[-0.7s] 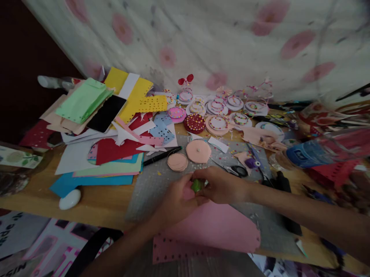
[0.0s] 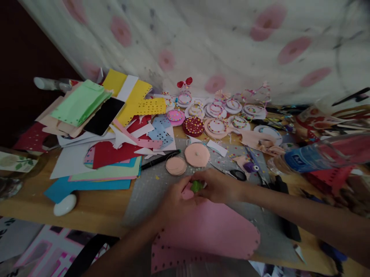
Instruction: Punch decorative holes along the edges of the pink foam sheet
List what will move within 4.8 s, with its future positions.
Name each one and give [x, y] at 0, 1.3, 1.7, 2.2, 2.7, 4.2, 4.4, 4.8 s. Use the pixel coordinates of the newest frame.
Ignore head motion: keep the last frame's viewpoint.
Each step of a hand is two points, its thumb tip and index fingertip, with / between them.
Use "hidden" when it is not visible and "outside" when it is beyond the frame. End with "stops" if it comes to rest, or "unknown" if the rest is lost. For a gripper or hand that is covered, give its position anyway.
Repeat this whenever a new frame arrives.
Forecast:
pink foam sheet: [205, 232] [197, 227] [196, 234] [197, 237] [198, 245] [199, 241] [201, 240] [205, 241]
small green hole punch: [197, 186] [205, 174] [215, 172] [212, 176] [203, 199] [197, 200] [198, 199] [200, 201]
left hand: [205, 199]/[203, 180] [179, 203]/[179, 191] [176, 198]/[177, 202] [184, 201]/[182, 203] [187, 207]/[188, 212] [186, 196]/[186, 202] [187, 195]/[187, 201] [189, 197]/[189, 203]
right hand: [198, 195]/[191, 192] [194, 170]/[192, 171] [200, 169]/[196, 169] [210, 176]/[208, 172] [203, 214]/[193, 195] [196, 215]/[197, 208] [198, 217]/[201, 209] [200, 218]/[200, 207]

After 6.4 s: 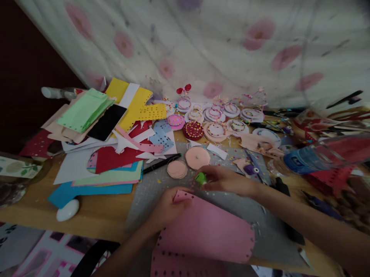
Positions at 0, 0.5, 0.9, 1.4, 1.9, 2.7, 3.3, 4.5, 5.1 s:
pink foam sheet: [202, 234] [202, 245] [202, 245] [201, 240] [200, 244] [198, 243] [200, 246] [203, 246] [199, 247]
small green hole punch: [201, 178] [211, 182] [213, 174] [212, 186] [205, 208] [211, 194] [201, 203] [201, 206] [198, 204]
left hand: [193, 201]/[193, 193] [186, 221]/[186, 213] [187, 218]/[188, 212] [185, 208]/[187, 203] [189, 213]/[194, 215] [183, 205]/[187, 207] [189, 206]/[193, 207] [189, 203]/[193, 206] [205, 230]/[203, 196]
right hand: [201, 191]/[197, 184] [196, 176]/[195, 177] [197, 178]/[204, 181] [210, 195]/[204, 188] [203, 219]/[201, 217] [210, 206]/[200, 190] [201, 216]/[194, 199] [203, 219]/[200, 212] [201, 215]/[197, 210]

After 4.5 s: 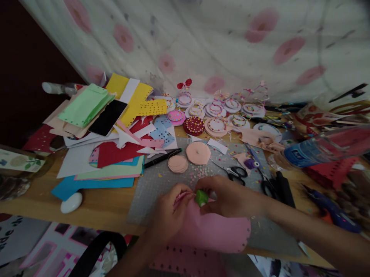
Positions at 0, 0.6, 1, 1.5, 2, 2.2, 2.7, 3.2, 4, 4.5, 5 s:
pink foam sheet: [203, 235] [199, 235] [201, 232] [204, 229] [199, 231] [201, 238] [199, 245] [195, 236] [198, 234] [198, 237] [199, 240]
small green hole punch: [201, 198] [199, 196] [200, 189] [200, 185] [204, 173] [213, 179] [213, 169] [228, 175] [237, 197] [211, 196] [207, 196]
left hand: [190, 195]/[194, 197] [205, 219]/[204, 189] [208, 200]/[209, 182] [207, 195]/[206, 182] [187, 201]/[195, 192] [189, 212]/[196, 205] [186, 223]/[195, 216] [179, 205]/[184, 204] [185, 201]/[185, 205] [194, 202]/[190, 215] [197, 205]/[194, 216]
right hand: [204, 210]/[201, 204] [202, 206]/[197, 201] [206, 196]/[201, 192] [204, 193]/[199, 189] [205, 181]/[198, 172] [203, 169]/[199, 171] [200, 170]/[199, 170] [206, 177]/[205, 178] [224, 200]/[220, 196] [206, 207]/[202, 191] [206, 208]/[199, 194]

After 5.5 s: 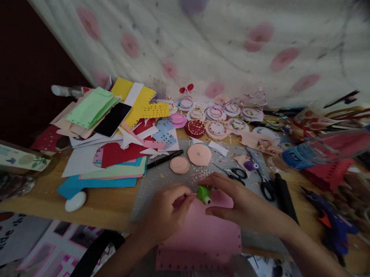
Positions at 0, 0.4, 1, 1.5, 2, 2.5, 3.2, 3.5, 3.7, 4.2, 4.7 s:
pink foam sheet: [200, 235] [201, 231] [205, 227] [205, 228] [211, 224] [216, 217] [217, 217] [218, 219] [218, 220] [216, 220] [214, 222]
small green hole punch: [203, 194] [202, 196] [201, 190] [201, 191] [202, 185] [207, 181] [206, 181] [206, 182] [206, 181] [205, 181] [202, 181]
left hand: [193, 196]/[193, 204] [191, 196]/[192, 203] [199, 199]/[196, 187] [204, 202]/[202, 189] [203, 195]/[206, 186] [212, 191]/[210, 185] [211, 190]/[207, 185] [209, 190]/[208, 184] [204, 186]/[204, 183] [202, 188]/[208, 186] [201, 188]/[204, 185]
right hand: [206, 210]/[198, 188] [206, 211]/[195, 191] [204, 195]/[194, 186] [207, 196]/[199, 186] [211, 184]/[205, 190] [216, 182]/[209, 186] [215, 181]/[211, 187] [215, 193]/[205, 169] [207, 196]/[195, 171] [202, 196]/[195, 175] [202, 196]/[191, 173]

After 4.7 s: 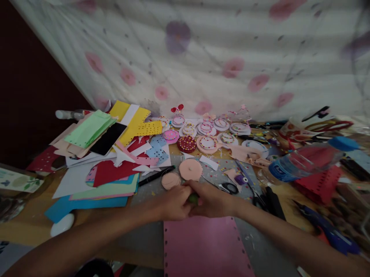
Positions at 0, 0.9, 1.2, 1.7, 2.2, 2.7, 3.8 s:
pink foam sheet: [205, 245] [231, 272] outside [223, 269] [214, 268] [200, 257] [192, 269]
small green hole punch: [193, 199] [192, 213] [194, 213] [194, 208] [188, 207] [189, 197] [193, 210]
left hand: [192, 206]/[195, 203] [198, 218]/[195, 219] [203, 218]/[199, 218] [201, 216]/[196, 209] [189, 215]/[193, 206] [189, 208]/[194, 193] [184, 211]/[194, 205]
right hand: [192, 215]/[182, 190] [258, 232]/[252, 220] [208, 227]/[198, 210] [202, 212]/[198, 210] [200, 206]/[196, 201] [195, 193]/[193, 190] [197, 215]/[191, 210]

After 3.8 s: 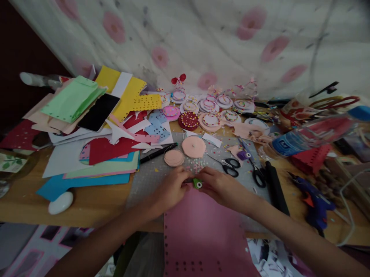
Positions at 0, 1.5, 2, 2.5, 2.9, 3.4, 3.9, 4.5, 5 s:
pink foam sheet: [203, 232] [206, 233] [206, 233] [206, 233] [205, 222] [202, 207] [179, 211] [180, 216] [187, 217]
small green hole punch: [197, 183] hidden hidden hidden [198, 176] [211, 177] [209, 178] [189, 179] [189, 188]
left hand: [187, 185]/[197, 180] [216, 226]/[212, 223] unknown
right hand: [201, 187]/[195, 183] [189, 161]/[186, 164] unknown

